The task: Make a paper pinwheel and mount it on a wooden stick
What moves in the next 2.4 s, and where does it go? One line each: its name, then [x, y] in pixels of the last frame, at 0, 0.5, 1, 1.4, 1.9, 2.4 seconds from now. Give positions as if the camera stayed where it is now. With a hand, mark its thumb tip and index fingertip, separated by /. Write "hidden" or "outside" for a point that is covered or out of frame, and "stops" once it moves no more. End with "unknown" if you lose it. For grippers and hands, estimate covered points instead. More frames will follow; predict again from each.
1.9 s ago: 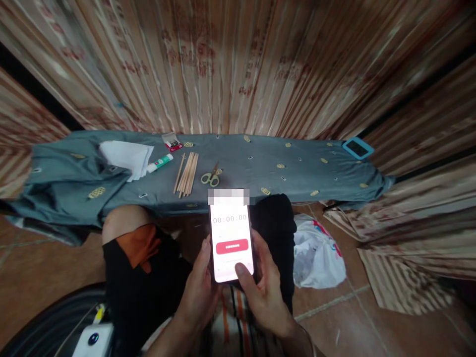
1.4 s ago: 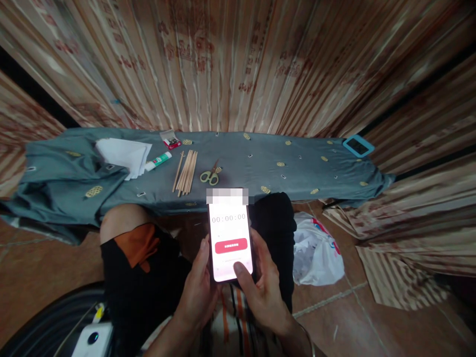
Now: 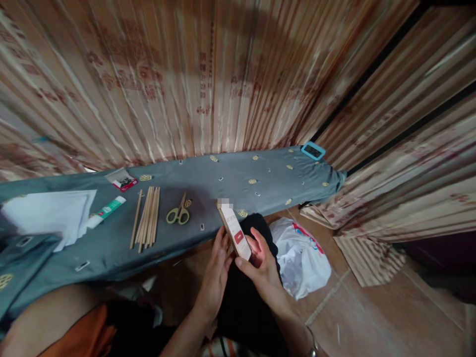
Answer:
black smartphone: [234, 230] [268, 186] [279, 184] [279, 182] stops
left hand: [220, 243]/[224, 227] [210, 249]/[216, 244] [212, 255]/[217, 253] [211, 258]/[217, 255] [209, 261]/[217, 258] [206, 260]/[214, 254]
right hand: [237, 257]/[250, 228] [268, 196]/[280, 190] [273, 192]/[290, 185] [274, 190]/[290, 182] stops

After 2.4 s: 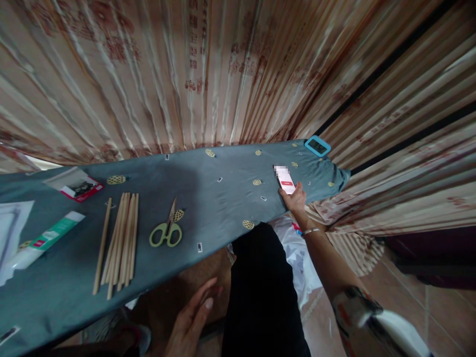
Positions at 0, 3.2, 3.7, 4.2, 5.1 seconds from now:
black smartphone: [285, 179] [299, 170] stops
right hand: [280, 190]/[296, 183] [192, 227]/[189, 206] [193, 224]/[191, 205] [193, 225]/[189, 206] [149, 234]/[138, 219]

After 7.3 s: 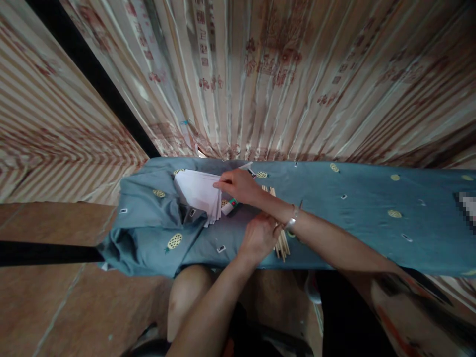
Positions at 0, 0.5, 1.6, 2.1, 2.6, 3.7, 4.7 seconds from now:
square white paper sheet: [199, 188] [198, 190] [202, 190] [205, 177] [307, 168] [350, 169] [336, 177]
green-handled scissors: [290, 231] [290, 231] [290, 231] [290, 231] [300, 227] [334, 221] [354, 214]
left hand: [281, 226]/[279, 222] [278, 230]/[278, 228] [282, 231]/[281, 230] [280, 229]/[281, 224] [303, 246]/[307, 234] [335, 232]/[333, 226] [299, 226]/[310, 204]
right hand: [216, 187]/[220, 193] [214, 188]/[219, 184] [222, 185]/[223, 184] [231, 165]/[231, 171] [337, 181]/[338, 187] [375, 192]/[376, 196] [369, 204]/[360, 202]

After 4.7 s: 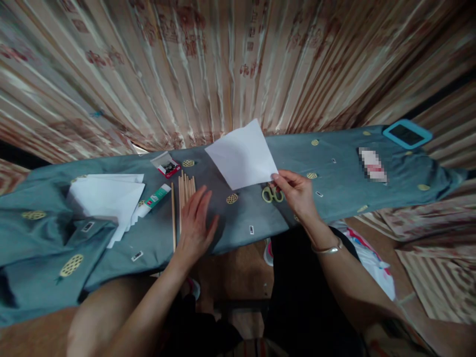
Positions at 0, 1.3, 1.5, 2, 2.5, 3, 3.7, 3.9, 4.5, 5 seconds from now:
square white paper sheet: [242, 157] [236, 203] stops
left hand: [216, 214]/[212, 191] [227, 226]/[235, 208] [240, 241]/[241, 218] [241, 244]/[238, 217] [242, 244]/[237, 218] [242, 244]/[238, 217] [241, 241]/[237, 218] [242, 241]/[236, 219] [241, 241]/[237, 218] [236, 241]/[234, 219]
right hand: [270, 178]/[267, 177] [246, 202]/[244, 205] [244, 200]/[243, 201] [243, 199]/[242, 197] [242, 198]/[241, 194] [241, 200]/[240, 195] [250, 211]/[249, 193] [262, 210]/[263, 192] [271, 212]/[265, 193] [262, 227]/[250, 215]

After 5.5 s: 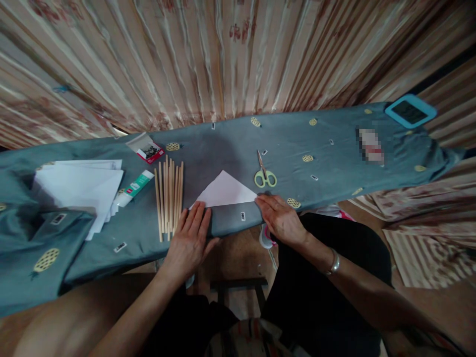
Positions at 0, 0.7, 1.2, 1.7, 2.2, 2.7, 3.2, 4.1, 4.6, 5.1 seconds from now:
square white paper sheet: [224, 190] [223, 189] [224, 189] [222, 190] [221, 190] [221, 191] [224, 193] [224, 187] [223, 196] [218, 206]
left hand: [217, 236]/[210, 210] [214, 233]/[211, 210] [219, 231]/[226, 212] [202, 230]/[206, 213] [204, 209]/[203, 192] [205, 208]/[204, 189] [203, 204]/[204, 184] [202, 203]/[203, 186] [206, 205]/[212, 198] [208, 208]/[212, 199]
right hand: [262, 211]/[253, 200] [229, 217]/[215, 205] [256, 207]/[245, 190] [257, 202]/[249, 188] [233, 196]/[240, 172] [235, 195]/[237, 174] [239, 191]/[236, 174] [236, 194]/[234, 171] [242, 201]/[232, 202] [251, 200]/[246, 197]

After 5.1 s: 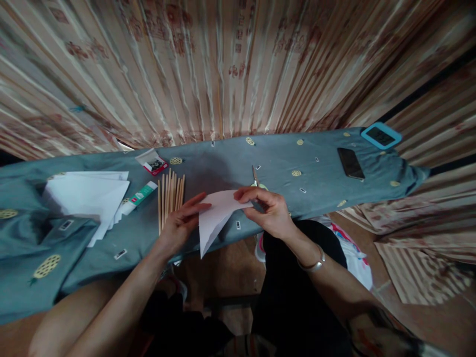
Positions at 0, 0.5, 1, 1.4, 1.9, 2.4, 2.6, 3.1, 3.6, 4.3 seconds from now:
square white paper sheet: [216, 214] [205, 204] [213, 208] [217, 212] [216, 208] [216, 207] [215, 207] [211, 203] stops
left hand: [207, 216]/[211, 208] [189, 213]/[197, 207] [200, 218]/[206, 213] [198, 226]/[204, 226] [210, 228]/[213, 223] [204, 216]/[205, 221] [202, 214]/[203, 209] [223, 230]/[225, 211] [228, 237]/[223, 211] [228, 237]/[223, 211]
right hand: [244, 209]/[240, 205] [243, 207]/[238, 199] [225, 226]/[215, 219] [235, 226]/[228, 223] [235, 217]/[232, 218] [230, 203]/[231, 207] [228, 201]/[231, 205] stops

